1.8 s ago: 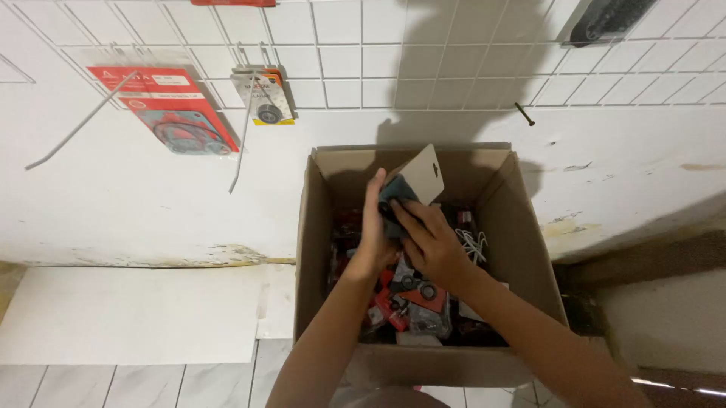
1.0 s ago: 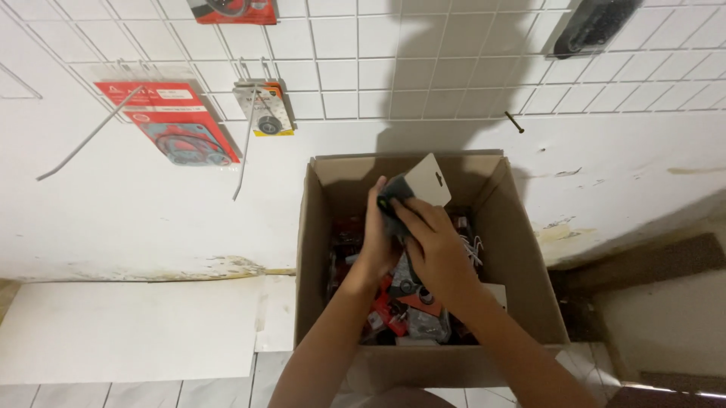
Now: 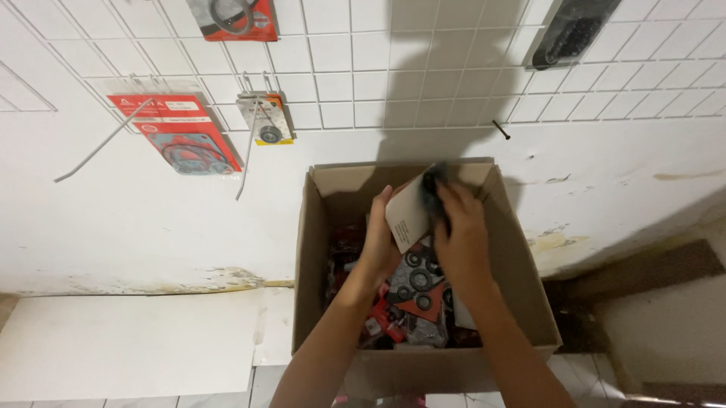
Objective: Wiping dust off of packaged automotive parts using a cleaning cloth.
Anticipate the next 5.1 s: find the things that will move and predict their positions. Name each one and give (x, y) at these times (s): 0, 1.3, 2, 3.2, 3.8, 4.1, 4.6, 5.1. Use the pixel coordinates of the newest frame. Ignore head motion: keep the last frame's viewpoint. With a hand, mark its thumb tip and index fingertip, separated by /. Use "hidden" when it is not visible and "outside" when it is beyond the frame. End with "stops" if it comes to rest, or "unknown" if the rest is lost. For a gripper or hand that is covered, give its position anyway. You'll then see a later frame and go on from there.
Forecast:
black and red parts blister pack with white back: (415, 211) (412, 197) (426, 197) (417, 206) (405, 195) (404, 196) (414, 199) (409, 203)
dark grey cleaning cloth: (434, 193) (387, 217) (387, 191) (442, 179) (390, 229) (416, 197) (379, 214) (395, 185)
left hand: (387, 177)/(415, 181) (375, 187)/(395, 198) (386, 201)/(401, 202) (382, 196)/(398, 193) (380, 186)/(395, 182) (382, 186)/(398, 180) stops
right hand: (441, 220)/(436, 186) (409, 247)/(388, 215) (405, 214)/(384, 184) (452, 200)/(442, 167) (412, 251)/(386, 234) (431, 223)/(417, 204) (398, 238)/(368, 217) (414, 216)/(396, 183)

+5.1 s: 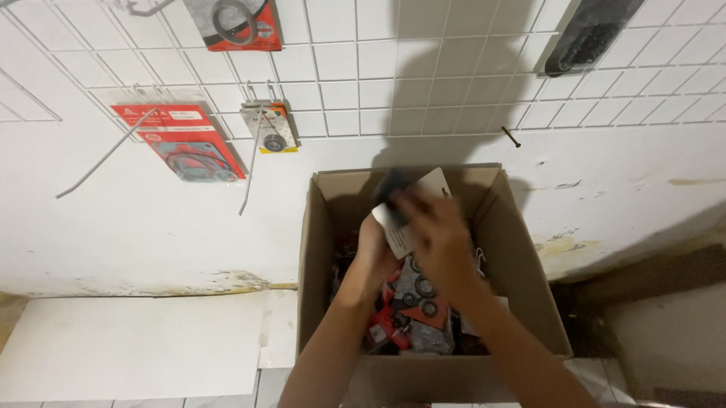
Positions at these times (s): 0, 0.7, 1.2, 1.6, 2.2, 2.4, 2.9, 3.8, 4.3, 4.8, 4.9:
black and red parts blister pack with white back: (410, 212) (404, 196) (417, 195) (419, 198) (414, 204) (421, 209) (423, 213) (421, 215) (396, 202) stops
dark grey cleaning cloth: (395, 195) (398, 229) (427, 232) (444, 244) (432, 209) (440, 193) (418, 197) (436, 196) (423, 238) (447, 224) (450, 229)
left hand: (384, 196)/(400, 185) (387, 190)/(403, 175) (422, 198)/(418, 170) (410, 189)/(384, 163) (388, 187)/(415, 188) (396, 183)/(427, 192) (399, 191)/(427, 196) (380, 180)/(420, 194) (362, 176)/(399, 176) (377, 167)/(413, 175) (380, 166)/(413, 176)
right hand: (415, 226)/(396, 194) (411, 247)/(392, 214) (433, 220)/(438, 197) (439, 224)/(452, 209) (435, 227)/(420, 204) (454, 211)/(433, 187) (429, 209)/(402, 192) (420, 212)/(411, 206) (413, 256)/(399, 247) (463, 231)/(437, 226) (461, 241)/(433, 233)

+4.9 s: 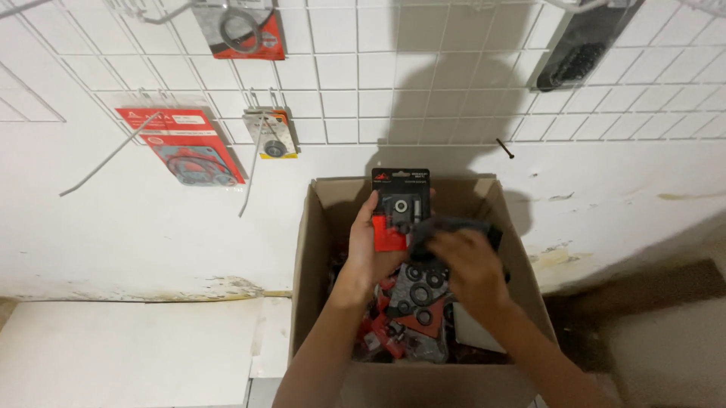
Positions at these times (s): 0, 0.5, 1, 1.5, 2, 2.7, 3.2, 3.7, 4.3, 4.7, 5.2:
black and red parts blister pack with white back: (400, 210) (403, 213) (424, 223) (415, 226) (416, 221) (412, 213) (418, 220) (412, 213) (408, 219) stops
dark grey cleaning cloth: (448, 237) (450, 235) (465, 191) (419, 195) (442, 193) (415, 219) (459, 198) (456, 207) (418, 237) (401, 226) (388, 246)
left hand: (380, 176)/(412, 185) (381, 185)/(412, 197) (406, 194)/(431, 209) (397, 194)/(425, 208) (380, 187)/(423, 204) (364, 196)/(408, 209) (402, 193)/(422, 206) (402, 180)/(393, 191) (405, 189)/(400, 183) (386, 193)/(400, 199) (378, 194)/(420, 204)
right hand: (458, 249)/(431, 241) (463, 241)/(436, 234) (462, 197)/(436, 186) (433, 209)/(402, 192) (447, 204)/(420, 194) (420, 235)/(403, 233) (456, 209)/(438, 204) (461, 216)/(461, 193) (425, 247)/(422, 217) (424, 247)/(406, 231) (406, 267)/(383, 250)

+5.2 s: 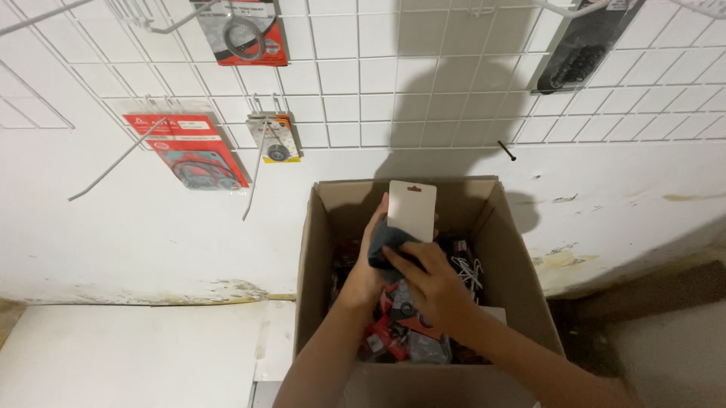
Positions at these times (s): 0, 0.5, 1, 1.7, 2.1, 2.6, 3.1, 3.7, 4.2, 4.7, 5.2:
dark grey cleaning cloth: (389, 247) (399, 222) (417, 186) (391, 225) (394, 224) (427, 195) (434, 191) (384, 239) (411, 203) (435, 193) (414, 213)
left hand: (379, 195)/(421, 205) (389, 210)/(413, 204) (388, 196)/(420, 204) (374, 192)/(394, 209) (377, 205)/(404, 210) (384, 194)/(412, 204) (391, 198)/(418, 204) (390, 203)/(416, 217) (400, 213)/(421, 225) (396, 203)/(420, 210) (389, 191)/(399, 197)
right hand: (408, 268)/(385, 251) (415, 237)/(401, 220) (434, 208)/(415, 179) (405, 252)/(392, 225) (404, 250)/(392, 224) (432, 222)/(430, 195) (433, 218)/(434, 188) (395, 263)/(382, 240) (417, 231)/(410, 204) (434, 213)/(434, 187) (417, 238)/(412, 211)

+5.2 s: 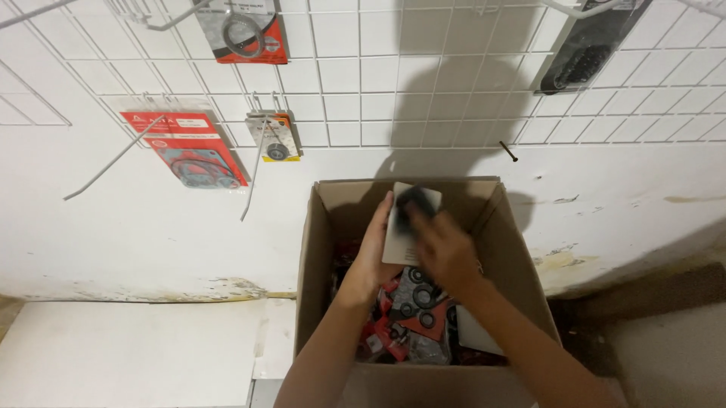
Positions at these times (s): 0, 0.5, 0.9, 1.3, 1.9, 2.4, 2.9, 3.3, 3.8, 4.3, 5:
black and red parts blister pack with white back: (411, 224) (409, 225) (418, 222) (406, 217) (402, 218) (413, 213) (408, 235) (406, 252) (409, 248) (408, 264) (408, 267)
dark grey cleaning cloth: (414, 212) (382, 244) (377, 231) (382, 228) (415, 243) (453, 253) (425, 225) (431, 225) (409, 241) (434, 244) (437, 236)
left hand: (388, 189)/(399, 196) (383, 188)/(425, 207) (387, 199)/(411, 197) (391, 211)/(410, 189) (375, 203)/(378, 182) (398, 230)/(396, 216) (406, 260)/(402, 238) (404, 277)/(401, 250) (394, 279)/(405, 258) (406, 285)/(402, 260) (406, 292)/(404, 265)
right hand: (417, 237)/(412, 210) (394, 263)/(372, 245) (382, 253)/(368, 230) (390, 255)/(378, 229) (393, 245)/(416, 207) (431, 227)/(453, 215) (455, 252)/(427, 227) (453, 251)/(432, 233) (433, 265)/(410, 252) (454, 262)/(432, 252) (462, 256)/(437, 249)

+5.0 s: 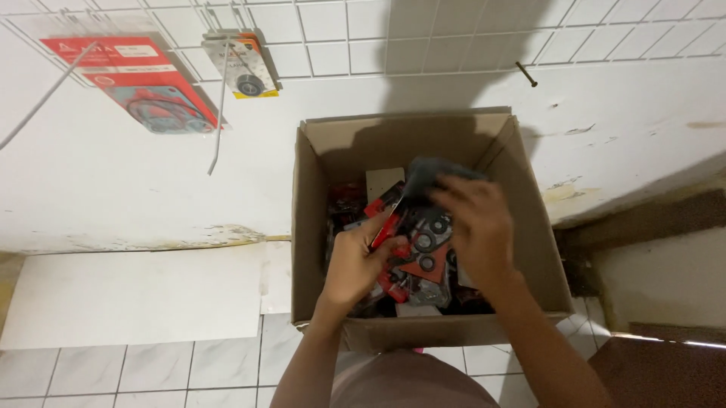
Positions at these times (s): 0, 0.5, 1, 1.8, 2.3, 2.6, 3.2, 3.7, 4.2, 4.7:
black and red parts blister pack with white back: (402, 218) (400, 210) (395, 200) (376, 196) (376, 193) (381, 194) (390, 198) (406, 208) (390, 197) (380, 193)
dark grey cleaning cloth: (434, 181) (427, 206) (421, 165) (414, 229) (442, 214) (435, 217) (408, 203) (431, 167) (427, 182) (428, 196)
left hand: (400, 245)/(397, 215) (395, 236)/(390, 210) (385, 227)/(383, 210) (370, 209)/(370, 189) (367, 195)/(348, 187) (364, 197)/(358, 185) (376, 209)/(369, 182) (393, 206)/(387, 187) (372, 199)/(365, 176) (357, 196)/(359, 175)
right hand: (462, 203)/(435, 196) (436, 223)/(402, 219) (439, 191)/(414, 170) (427, 265)/(400, 242) (445, 239)/(419, 226) (451, 236)/(424, 225) (420, 223)/(396, 209) (453, 189)/(428, 172) (452, 207)/(425, 191) (448, 222)/(419, 201)

